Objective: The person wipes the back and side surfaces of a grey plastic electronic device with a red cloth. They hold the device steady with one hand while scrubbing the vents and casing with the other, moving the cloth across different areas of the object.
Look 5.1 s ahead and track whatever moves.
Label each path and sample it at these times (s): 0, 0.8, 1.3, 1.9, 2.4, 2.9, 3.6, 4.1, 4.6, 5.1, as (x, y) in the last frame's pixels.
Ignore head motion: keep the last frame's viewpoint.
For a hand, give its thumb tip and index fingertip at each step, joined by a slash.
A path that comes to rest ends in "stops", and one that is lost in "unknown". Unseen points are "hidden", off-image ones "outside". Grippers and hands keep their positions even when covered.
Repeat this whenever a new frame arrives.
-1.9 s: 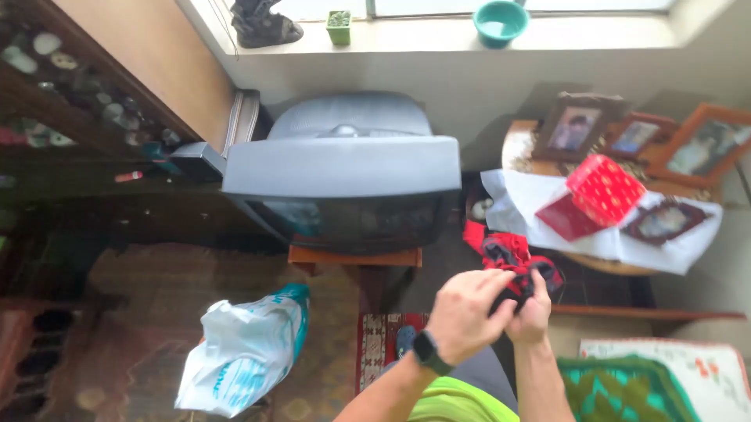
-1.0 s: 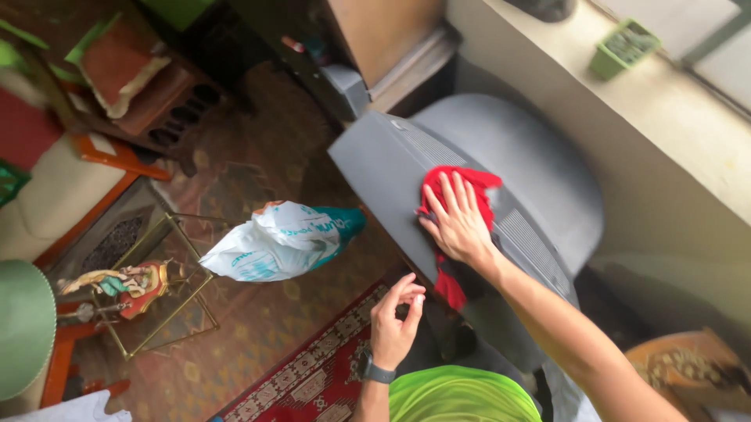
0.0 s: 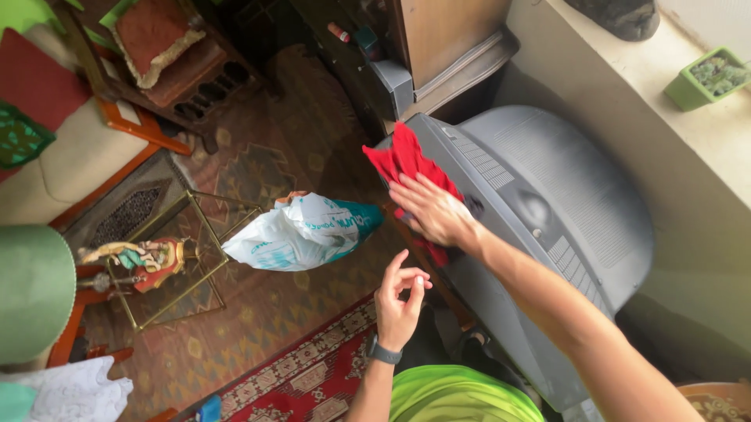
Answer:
red and black cloth: (413, 173) (488, 268) (400, 160) (476, 195) (586, 333) (560, 275) (549, 298) (616, 260) (568, 279) (560, 283)
left hand: (418, 278)/(409, 251) (407, 284)/(383, 258) (372, 274)/(352, 253) (418, 263)/(402, 231) (480, 279)/(471, 246) (484, 289)/(479, 266) (495, 229)/(499, 211) (495, 232)/(495, 220) (502, 246)/(498, 223) (502, 248)/(501, 220)
right hand: (406, 220)/(390, 194) (462, 307)/(448, 269) (388, 137)/(383, 112) (480, 236)/(485, 202) (526, 372)/(587, 348) (526, 273)/(540, 241) (539, 238)/(537, 235) (689, 222)/(710, 234) (550, 235)/(540, 217) (537, 250)/(527, 238)

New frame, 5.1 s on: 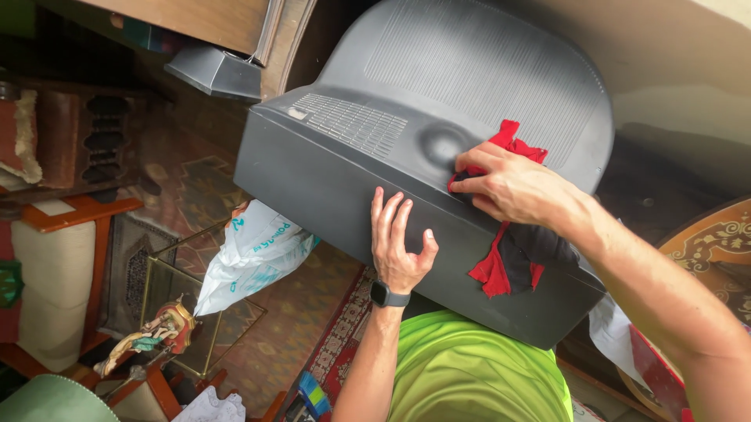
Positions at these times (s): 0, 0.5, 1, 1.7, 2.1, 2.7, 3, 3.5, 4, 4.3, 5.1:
red and black cloth: (510, 229) (512, 232) (515, 230) (515, 227) (506, 229) (535, 243) (504, 244) (386, 143) (320, 115) (334, 123) (314, 86)
left hand: (428, 229)/(411, 200) (428, 229)/(410, 199) (431, 227)/(413, 197) (428, 229)/(410, 198) (426, 228)/(410, 198) (525, 258)/(527, 224) (519, 270)/(511, 226) (344, 184)/(320, 163) stops
right hand: (474, 199)/(457, 191) (457, 190)/(458, 190) (457, 187)/(464, 186) (478, 153)/(474, 143) (475, 169)/(473, 171) (571, 224)/(577, 192) (498, 226)/(486, 200) (381, 175)/(370, 141) (304, 130)/(298, 114) (316, 97)/(330, 119) (304, 116)/(304, 118)

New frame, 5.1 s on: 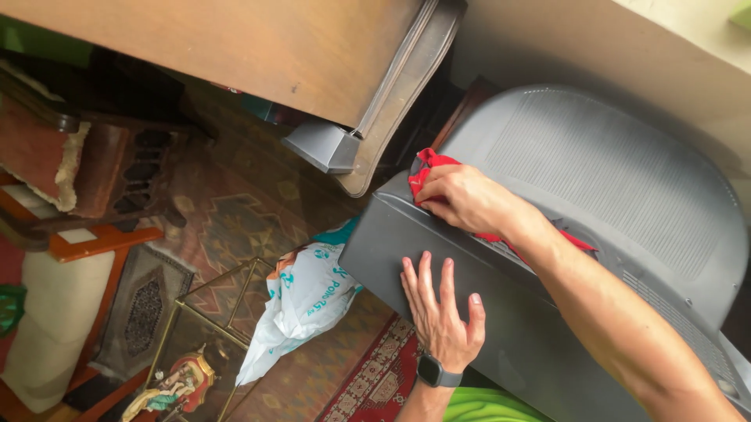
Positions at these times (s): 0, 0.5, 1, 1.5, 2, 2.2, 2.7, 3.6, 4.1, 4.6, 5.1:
red and black cloth: (437, 176) (493, 227) (442, 175) (493, 189) (499, 182) (553, 194) (703, 272) (744, 334) (732, 335) (731, 331) outside
left hand: (473, 295)/(449, 261) (469, 293)/(446, 260) (470, 293)/(444, 260) (469, 294)/(442, 260) (476, 293)/(444, 260) (472, 292)/(437, 259) (470, 287)/(435, 257) (498, 300)/(468, 267) (699, 400)/(681, 346) (694, 394)/(675, 340) (694, 393)/(677, 340)
right hand: (423, 205)/(420, 206) (422, 197)/(428, 211) (432, 197)/(430, 206) (385, 177)/(401, 197) (435, 198)/(426, 177) (500, 226)/(487, 195) (679, 311)/(647, 285) outside/(734, 351) (702, 376)/(682, 365) (733, 330)/(711, 339) (745, 347)/(735, 341)

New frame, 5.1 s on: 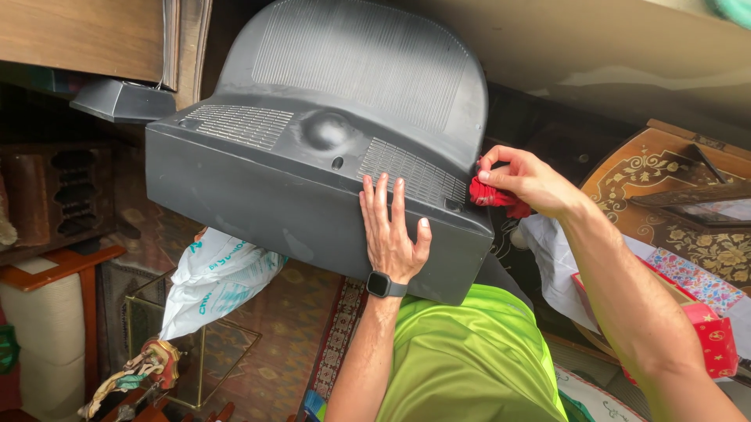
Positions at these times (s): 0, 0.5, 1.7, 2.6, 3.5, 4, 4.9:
red and black cloth: (493, 193) (499, 194) (459, 199) (458, 203) (456, 199) (443, 178) (451, 165)
left hand: (423, 220)/(401, 180) (482, 210)/(488, 196) (414, 208)/(415, 180) (419, 206)/(423, 180) (400, 207)/(407, 195) (374, 203)/(349, 182) (363, 198)/(322, 179)
right hand: (481, 177)/(481, 175) (508, 185)/(500, 179) (450, 206)/(437, 200) (450, 209)/(444, 201) (454, 201)/(448, 196) (445, 183)/(441, 176) (439, 219)/(434, 223)

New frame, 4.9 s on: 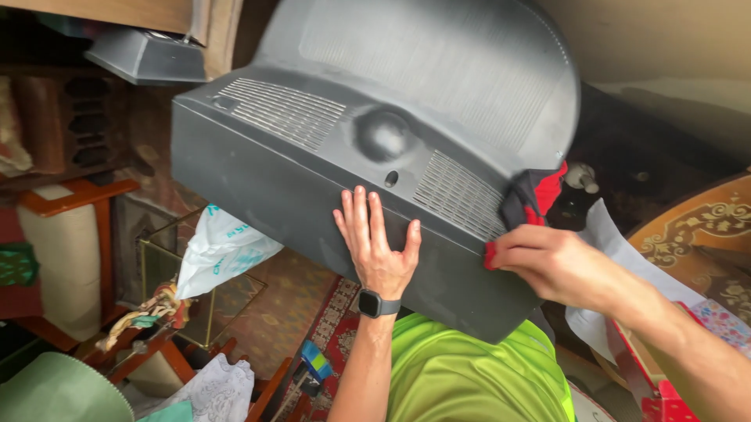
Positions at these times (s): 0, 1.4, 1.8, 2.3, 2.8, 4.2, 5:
red and black cloth: (528, 205) (532, 194) (503, 202) (460, 183) (514, 184) (522, 183) (531, 190)
left hand: (415, 221)/(372, 195) (414, 217)/(370, 190) (414, 217)/(372, 191) (469, 283)/(471, 258) (395, 214)/(384, 186) (396, 210)/(389, 179) (394, 210)/(389, 180)
right hand: (503, 265)/(494, 266) (420, 202)/(408, 205) (460, 214)/(448, 212) (447, 192)/(439, 175) (444, 211)/(432, 209) (464, 216)/(456, 221) (522, 232)/(515, 234)

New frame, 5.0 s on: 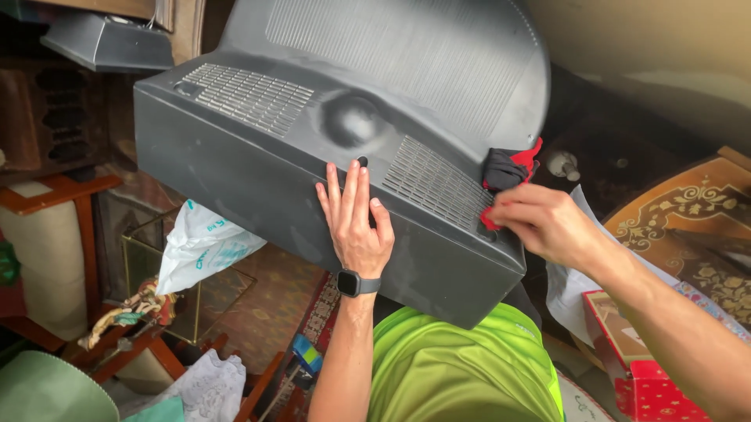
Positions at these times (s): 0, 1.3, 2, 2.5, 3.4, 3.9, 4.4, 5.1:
red and black cloth: (507, 176) (436, 130) (346, 90) (351, 56) (376, 64) (397, 77) (436, 92) (484, 178)
left hand: (370, 198)/(364, 168) (317, 171)/(251, 145) (306, 180)/(253, 146) (306, 186)/(255, 150) (301, 192)/(251, 153) (299, 188)/(252, 155) (290, 179)/(250, 153) (495, 233)/(507, 227)
right hand: (499, 218)/(492, 221) (268, 120)/(267, 123) (199, 75)/(205, 86) (318, 88)/(314, 94) outside (362, 18)/outside (489, 108)/(462, 108) (543, 207)/(534, 186)

